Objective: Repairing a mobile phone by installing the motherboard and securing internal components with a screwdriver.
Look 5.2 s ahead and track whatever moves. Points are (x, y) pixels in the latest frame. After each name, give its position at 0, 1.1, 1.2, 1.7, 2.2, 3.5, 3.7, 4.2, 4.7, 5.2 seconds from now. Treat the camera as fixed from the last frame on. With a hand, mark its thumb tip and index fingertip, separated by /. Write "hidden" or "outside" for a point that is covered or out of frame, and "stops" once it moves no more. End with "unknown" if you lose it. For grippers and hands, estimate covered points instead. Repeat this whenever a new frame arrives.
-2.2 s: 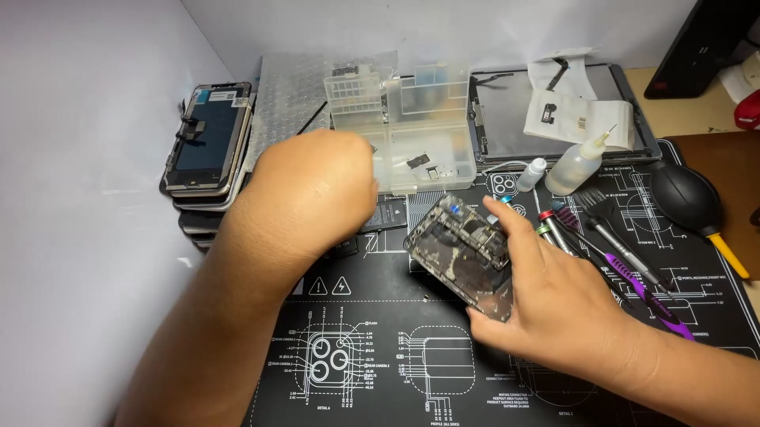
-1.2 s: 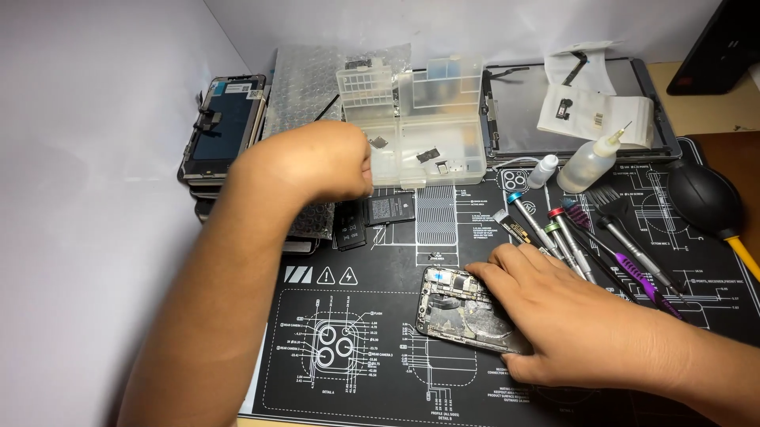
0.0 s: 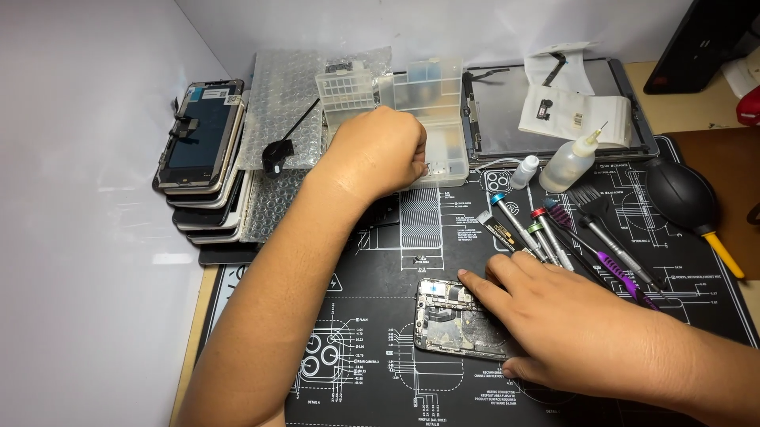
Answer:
flat black pry tool with gold label: (502, 237) (502, 237) (502, 237) (502, 237) (502, 237) (502, 237) (505, 238) (506, 236) (506, 232) (477, 173)
left hand: (412, 166)/(408, 173) (405, 165)/(404, 176) (401, 167)/(401, 166) (415, 170)/(411, 180) (400, 163)/(402, 179) (408, 158)/(398, 172) (408, 169)/(404, 175) (405, 161)/(409, 174) (421, 178)/(419, 165) (411, 176)/(400, 159)
right hand: (506, 374)/(462, 272) (504, 373)/(461, 273) (504, 373)/(461, 273) (505, 374)/(461, 271) (504, 373)/(462, 272) (531, 256)/(555, 257) (516, 265)/(543, 254) (519, 257)/(540, 254) (526, 250)/(537, 250) (503, 192)/(506, 191)

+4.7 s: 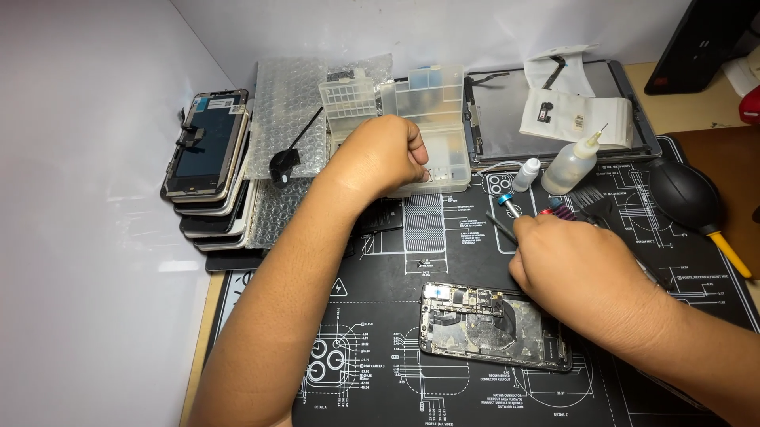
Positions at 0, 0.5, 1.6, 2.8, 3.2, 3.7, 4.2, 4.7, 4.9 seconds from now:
flat black pry tool with gold label: (508, 235) (478, 176) (456, 175) (450, 183) (448, 186) (448, 183) (461, 170) (492, 244) (483, 260)
small SIM card tray: hidden hidden hidden (427, 177) (427, 176) (426, 175) (427, 157) hidden hidden
left hand: (423, 182)/(421, 170) (413, 180)/(401, 164) (413, 169)/(406, 171) (417, 166)/(409, 170) (418, 164)/(407, 167) (417, 175)/(419, 173) (423, 160)/(418, 156) (422, 270)/(424, 259) (437, 275)/(438, 268)
right hand: (530, 252)/(540, 252) (505, 195)/(508, 194) (479, 171)/(474, 179) (462, 183)/(457, 179) (458, 188)/(450, 186) (465, 180)/(455, 177) (484, 174)/(469, 169) (520, 239)/(541, 251) (507, 256)/(526, 264)

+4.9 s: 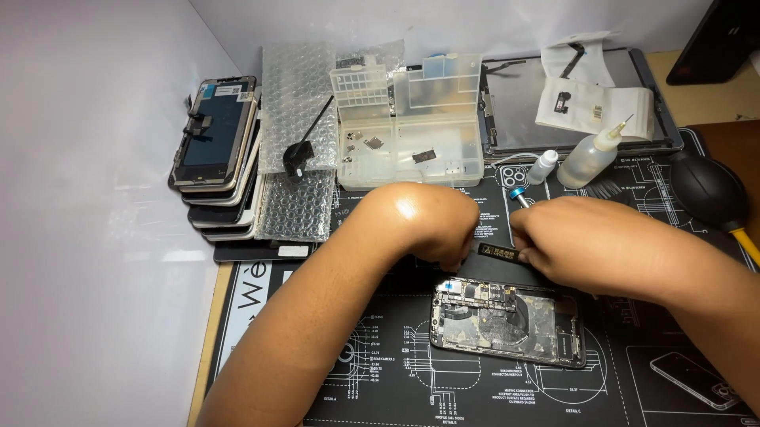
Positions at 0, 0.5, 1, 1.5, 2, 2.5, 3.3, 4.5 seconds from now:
opened phone chassis: (507, 323) (503, 318) (484, 315) (473, 296) (457, 288) stops
flat black pry tool with gold label: (502, 254) (476, 241) stops
left hand: (449, 268)/(449, 260) (452, 259)/(451, 267) (454, 260)/(461, 253) (441, 246)/(451, 248) (443, 250)/(452, 249) (447, 255)/(451, 244) (446, 250)/(445, 244) (421, 262)/(431, 258)
right hand: (521, 249)/(540, 257) (531, 371)/(530, 303) (515, 346)/(512, 286) (477, 300)/(500, 294) (462, 289)/(475, 290) (474, 286)/(476, 281) (472, 285)/(472, 278) (468, 280)/(462, 258)

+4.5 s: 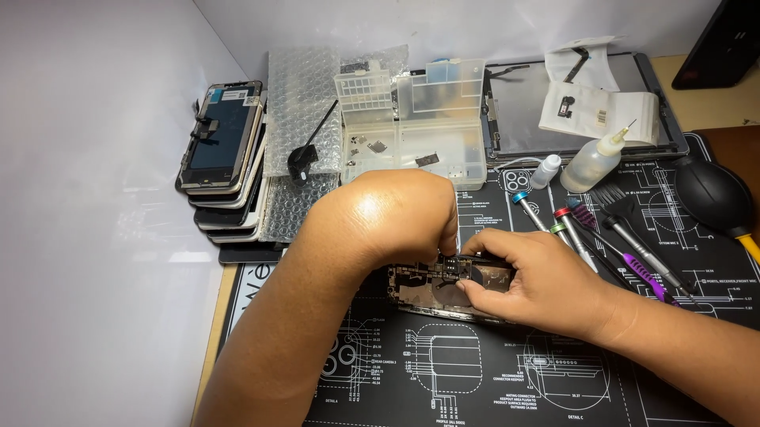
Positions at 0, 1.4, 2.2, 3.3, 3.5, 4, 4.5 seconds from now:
opened phone chassis: (463, 289) (461, 311) (461, 315) (500, 282) (500, 289) (501, 295) (497, 295)
flat black pry tool with gold label: (479, 246) (479, 246) (479, 246) (479, 246) (479, 246) (507, 238) (530, 232)
left hand: (424, 266)/(433, 262) (383, 172)/(380, 176) (427, 227)/(433, 221) (454, 214)/(445, 218) (462, 216)/(449, 223) (448, 243)/(455, 230) (435, 280)/(467, 221)
right hand: (470, 285)/(465, 263) (466, 301)/(467, 275) (458, 337)/(460, 268) (473, 314)/(527, 279) (467, 321)/(523, 277) (554, 254)/(541, 253) (527, 251)/(557, 254)

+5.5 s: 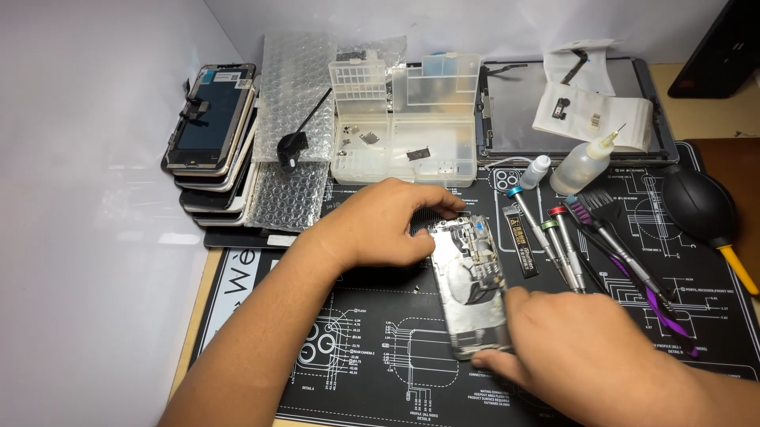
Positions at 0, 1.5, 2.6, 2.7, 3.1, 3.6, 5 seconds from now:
small dark metal cover plate: (418, 154) (463, 161) (485, 205) (492, 209) (489, 219) (484, 228) (481, 227)
left hand: (419, 238)/(465, 209) (445, 169)/(448, 173) (476, 206)/(486, 201) (479, 215)/(490, 213) (477, 221)/(485, 217) (475, 224)/(480, 221) (460, 234)/(470, 234)
right hand: (475, 360)/(530, 324) (466, 361)/(520, 331) (517, 210)/(513, 209) (514, 214)/(508, 211) (507, 226)/(507, 223) (502, 240)/(508, 249) (517, 265)/(495, 239)

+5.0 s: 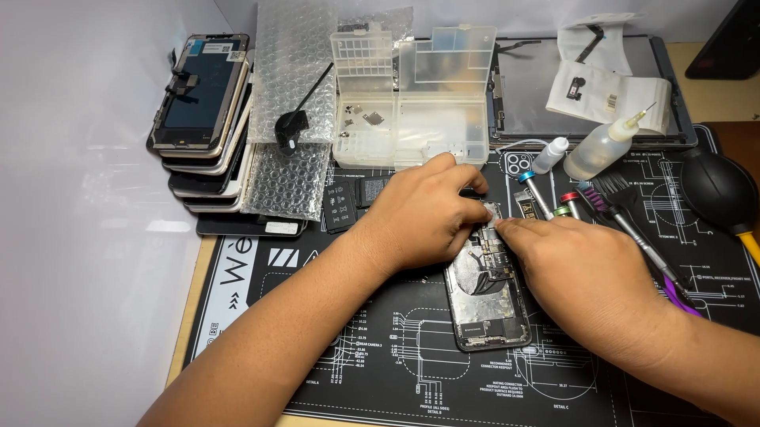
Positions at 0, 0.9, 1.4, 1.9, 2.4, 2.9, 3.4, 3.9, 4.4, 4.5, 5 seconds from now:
red-capped screwdriver: (574, 206) (574, 206) (574, 206) (574, 206) (574, 206) (574, 206) (553, 223) (529, 179) (461, 123) (446, 133) (448, 133)
left hand: (469, 223)/(479, 222) (464, 218)/(490, 218) (465, 222)/(491, 220) (460, 217)/(483, 217) (465, 218)/(483, 216) (469, 229)/(478, 227) (471, 228)/(479, 227) (477, 226)/(480, 227) (482, 226)/(484, 229) (481, 226)/(485, 228) (485, 220)/(485, 220)
right hand: (529, 255)/(505, 228) (538, 260)/(506, 228) (544, 250)/(518, 223) (596, 236)/(594, 240) (666, 209)/(695, 230) (581, 212)/(613, 233) (578, 226)/(601, 242) (558, 198)/(555, 172) (483, 130)/(480, 120) (471, 137)/(466, 128) (471, 131)/(467, 118)

